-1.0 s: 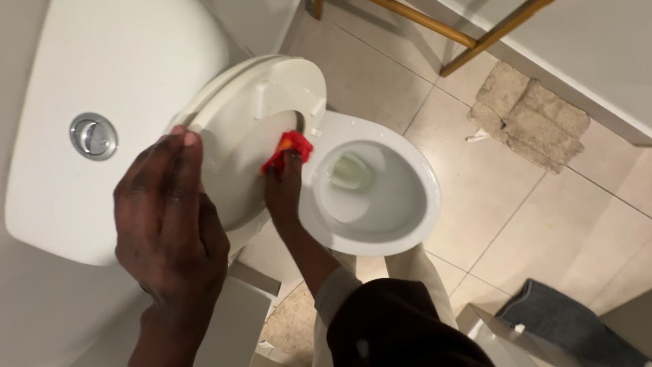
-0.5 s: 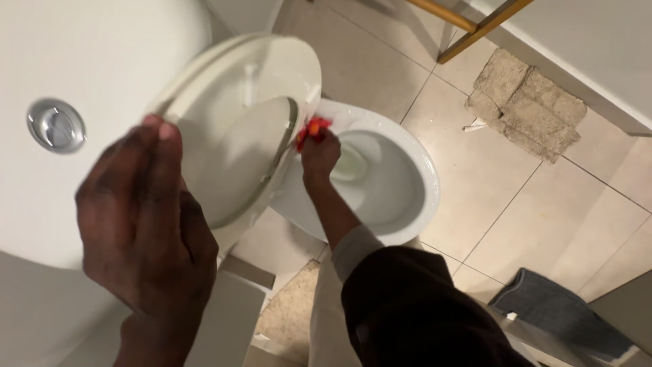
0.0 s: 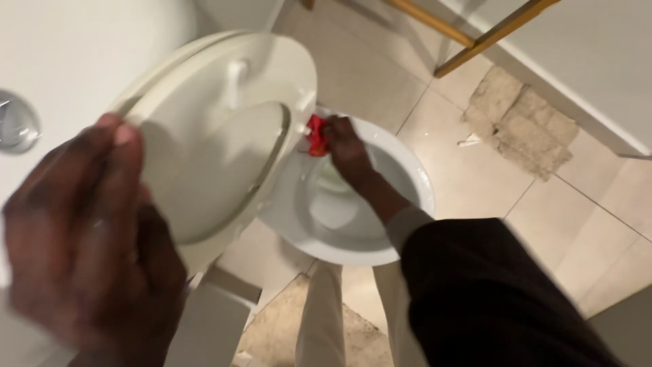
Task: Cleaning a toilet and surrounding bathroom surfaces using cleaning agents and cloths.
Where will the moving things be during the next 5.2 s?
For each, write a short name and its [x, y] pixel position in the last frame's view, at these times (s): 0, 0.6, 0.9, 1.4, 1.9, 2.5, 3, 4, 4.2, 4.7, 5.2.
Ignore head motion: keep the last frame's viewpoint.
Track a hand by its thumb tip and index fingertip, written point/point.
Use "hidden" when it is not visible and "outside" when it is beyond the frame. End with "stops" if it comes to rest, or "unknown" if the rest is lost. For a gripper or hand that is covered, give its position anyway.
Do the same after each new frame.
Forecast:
red cleaning cloth: [317, 136] [322, 127] [273, 214] [430, 242] [497, 164] [408, 197] [277, 164] [379, 250] [415, 193] [378, 128] [380, 128]
white toilet seat ring: [224, 155] [203, 157] [223, 157] [274, 188] [353, 210] [333, 200] stops
left hand: [98, 199]/[116, 141] [129, 215]/[119, 168] [116, 206]/[118, 154] [263, 276]/[234, 225] [438, 271]/[413, 232] [418, 242]/[397, 220] [322, 242]/[299, 229] [345, 265]/[328, 247] [365, 270]/[352, 251] [366, 259]/[356, 237] [385, 262]/[369, 243]
right hand: [331, 140]/[326, 130] [331, 141]/[329, 129] [286, 221]/[281, 213] [445, 247]/[440, 238] [509, 172]/[505, 164] [425, 206]/[413, 189] [301, 184]/[286, 162] [387, 253]/[385, 245] [421, 195]/[425, 181] [380, 134]/[380, 111] [388, 116]/[368, 114]

